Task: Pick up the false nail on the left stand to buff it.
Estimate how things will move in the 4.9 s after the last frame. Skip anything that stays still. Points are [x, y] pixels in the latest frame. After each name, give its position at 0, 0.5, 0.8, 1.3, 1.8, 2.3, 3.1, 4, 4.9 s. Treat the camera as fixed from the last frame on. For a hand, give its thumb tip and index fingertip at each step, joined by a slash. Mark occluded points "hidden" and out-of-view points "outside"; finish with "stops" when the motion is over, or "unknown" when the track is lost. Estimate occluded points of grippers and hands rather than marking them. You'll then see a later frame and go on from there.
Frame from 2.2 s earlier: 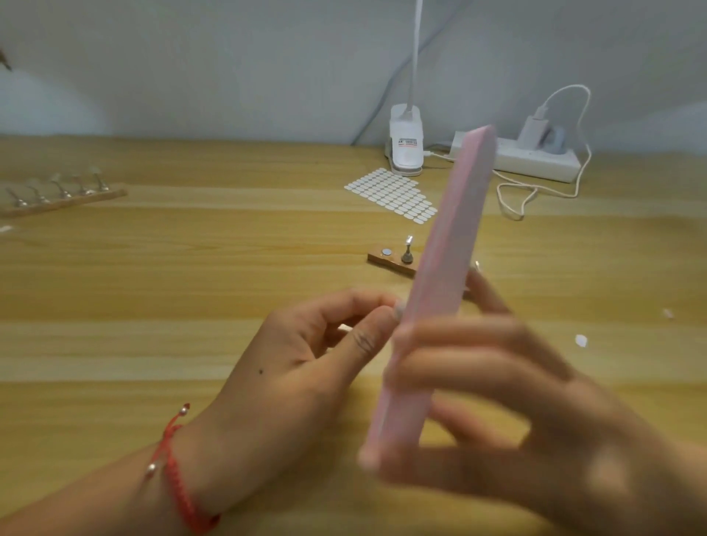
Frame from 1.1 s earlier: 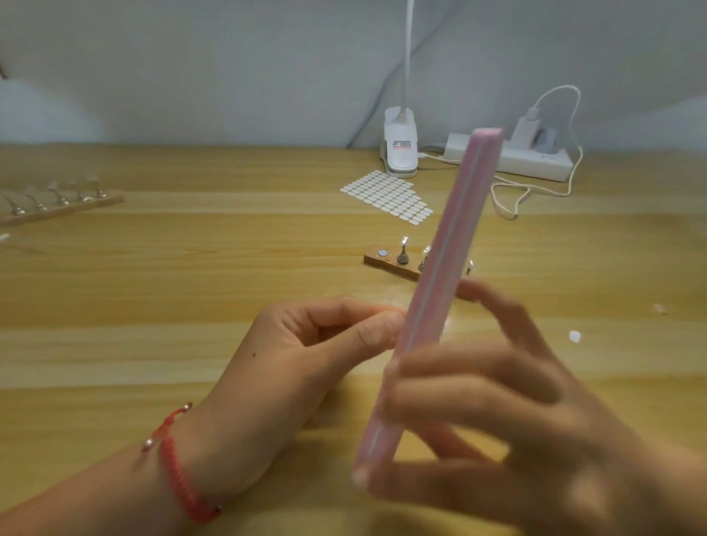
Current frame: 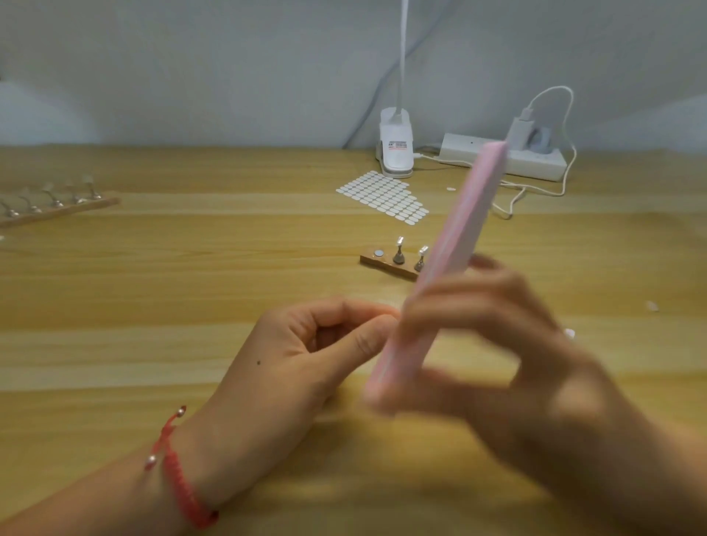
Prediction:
pink nail buffer: [446, 265] [509, 212] [467, 254] [476, 245] [460, 247] [527, 214] [527, 320] [547, 339] [547, 339]
false nail on metal holder: [385, 305] [374, 292] [378, 298] [387, 311] [390, 312] [388, 309] [395, 316] [404, 324] [420, 347]
left hand: [393, 325]/[417, 328] [381, 301]/[389, 300] [391, 315]/[391, 302] [389, 325]/[397, 319] [390, 336]/[395, 320] [403, 327]/[398, 306] [407, 337]/[402, 330] [409, 344]/[410, 328] [424, 364]/[418, 345]
right hand: [405, 356]/[373, 362] [461, 282]/[446, 258] [433, 335]/[395, 341] [434, 329]/[397, 337] [418, 335]/[377, 350] [481, 268]/[433, 254] [459, 296]/[438, 252] [445, 372]/[425, 318] [414, 359]/[401, 313]

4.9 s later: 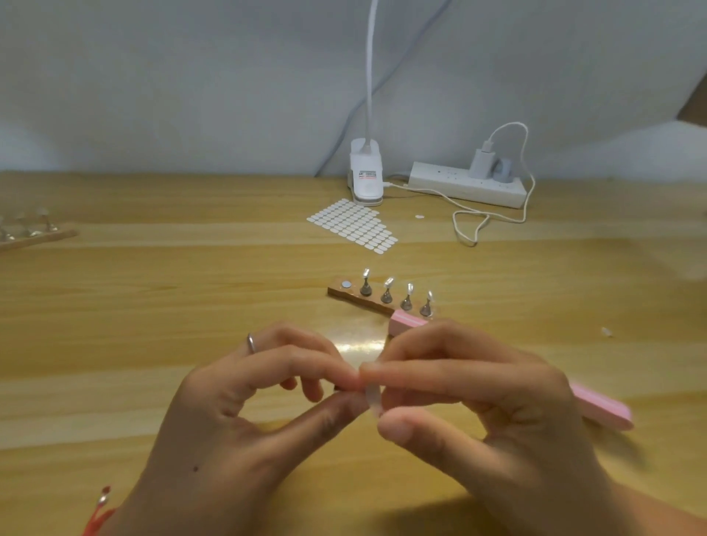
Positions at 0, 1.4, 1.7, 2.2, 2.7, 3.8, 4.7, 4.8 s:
pink nail buffer: [508, 369] [508, 369] [508, 369] [508, 369] [483, 345] [397, 362] [383, 375] [396, 333]
false nail on metal holder: [371, 396] [321, 277] [344, 265] [345, 279] [271, 342] hidden hidden hidden
false nail on metal holder: [366, 280] [366, 280] [366, 280] [366, 280] [300, 341] hidden hidden hidden
false nail on metal holder: [388, 288] [388, 288] [388, 288] [388, 288] [330, 340] hidden [320, 338] [320, 338]
wooden nail stand: [383, 305] [383, 305] [383, 305] [383, 308] [328, 354] [292, 374] hidden hidden
left hand: [375, 414]/[370, 393] [343, 287]/[339, 267] [356, 279]/[351, 225] [357, 311]/[365, 250] [302, 380]/[307, 330] [332, 373]/[350, 355] [344, 396]/[365, 381] [336, 389]/[357, 377]
right hand: [364, 409]/[353, 359] [368, 404]/[342, 324] [371, 402]/[341, 360] [384, 393]/[367, 389] [488, 365]/[460, 337] [396, 382]/[336, 315] [376, 373]/[315, 351] [383, 368]/[329, 335]

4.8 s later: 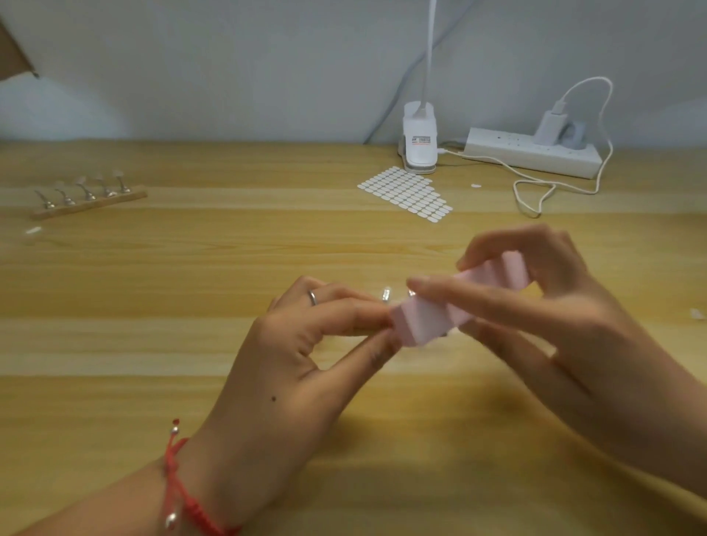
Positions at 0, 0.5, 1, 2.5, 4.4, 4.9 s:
pink nail buffer: [464, 296] [452, 340] [452, 332] [461, 295] hidden hidden
left hand: [407, 344]/[427, 335] [413, 345]/[431, 335] [413, 350]/[424, 339] [419, 346]/[442, 352] [417, 351]/[421, 329] [419, 363]/[430, 349]
right hand: [453, 328]/[400, 290] [447, 338]/[391, 316] [447, 340]/[392, 315] [411, 373]/[395, 327] unknown

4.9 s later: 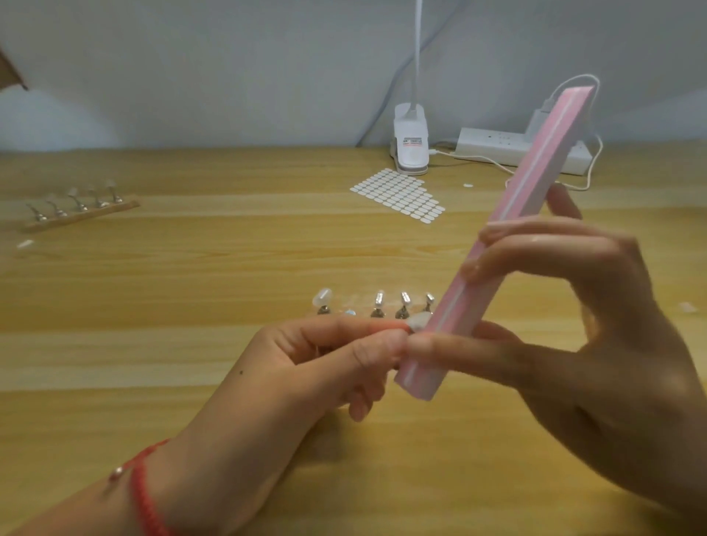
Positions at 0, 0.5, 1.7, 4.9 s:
false nail on metal holder: [419, 322] hidden [411, 338] hidden

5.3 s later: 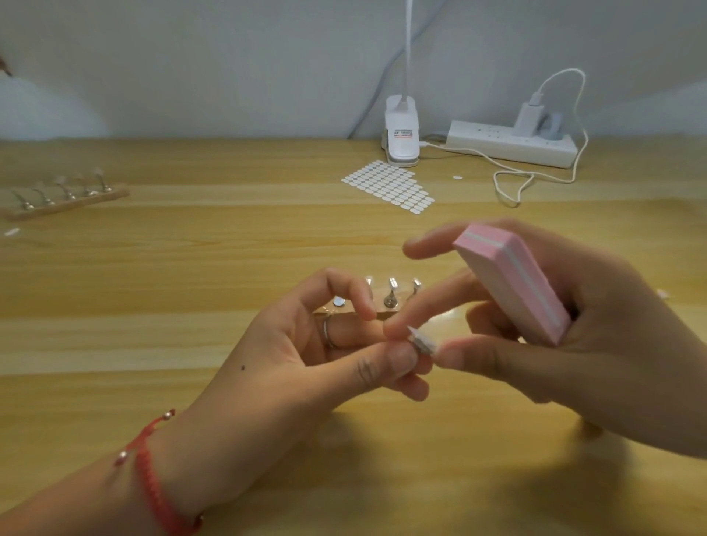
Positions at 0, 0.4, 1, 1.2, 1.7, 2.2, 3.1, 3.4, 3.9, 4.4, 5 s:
pink nail buffer: hidden hidden hidden hidden [549, 377] [494, 349] [427, 313] [437, 297] [487, 233] [500, 236] [491, 241]
false nail on metal holder: hidden hidden hidden hidden [424, 364] hidden hidden hidden [371, 288] [338, 250] [343, 270]

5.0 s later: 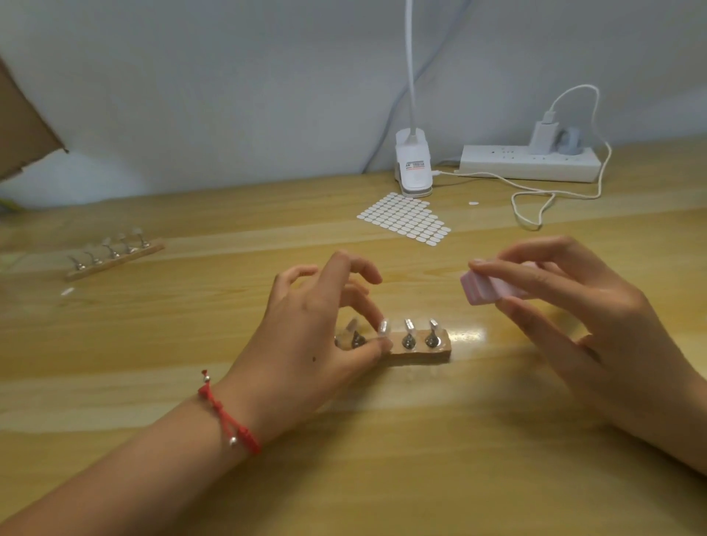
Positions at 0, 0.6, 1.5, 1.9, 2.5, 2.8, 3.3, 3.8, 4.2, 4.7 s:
pink nail buffer: [506, 282] [488, 318] [460, 362] [447, 371] [450, 324] [442, 362] [436, 374] [449, 339] [444, 364] [462, 340]
false nail on metal holder: [383, 330] [402, 349] [411, 342] [416, 340] [419, 341] [415, 340] [410, 338] hidden hidden hidden
left hand: [402, 345]/[387, 283] [419, 367]/[349, 323] [412, 373]/[359, 317] [426, 363]/[350, 312] [424, 361]/[353, 313] [418, 370]/[352, 317] [407, 357]/[347, 321] [409, 366]/[348, 329] [418, 387]/[358, 337] [415, 381]/[350, 332]
right hand: [510, 294]/[480, 254] [491, 333]/[460, 285] [440, 373]/[391, 343] [435, 373]/[391, 341] [441, 353]/[409, 313] [434, 364]/[393, 333] [438, 370]/[396, 333] [440, 368]/[393, 338] [436, 365]/[388, 347] [435, 370]/[390, 352]

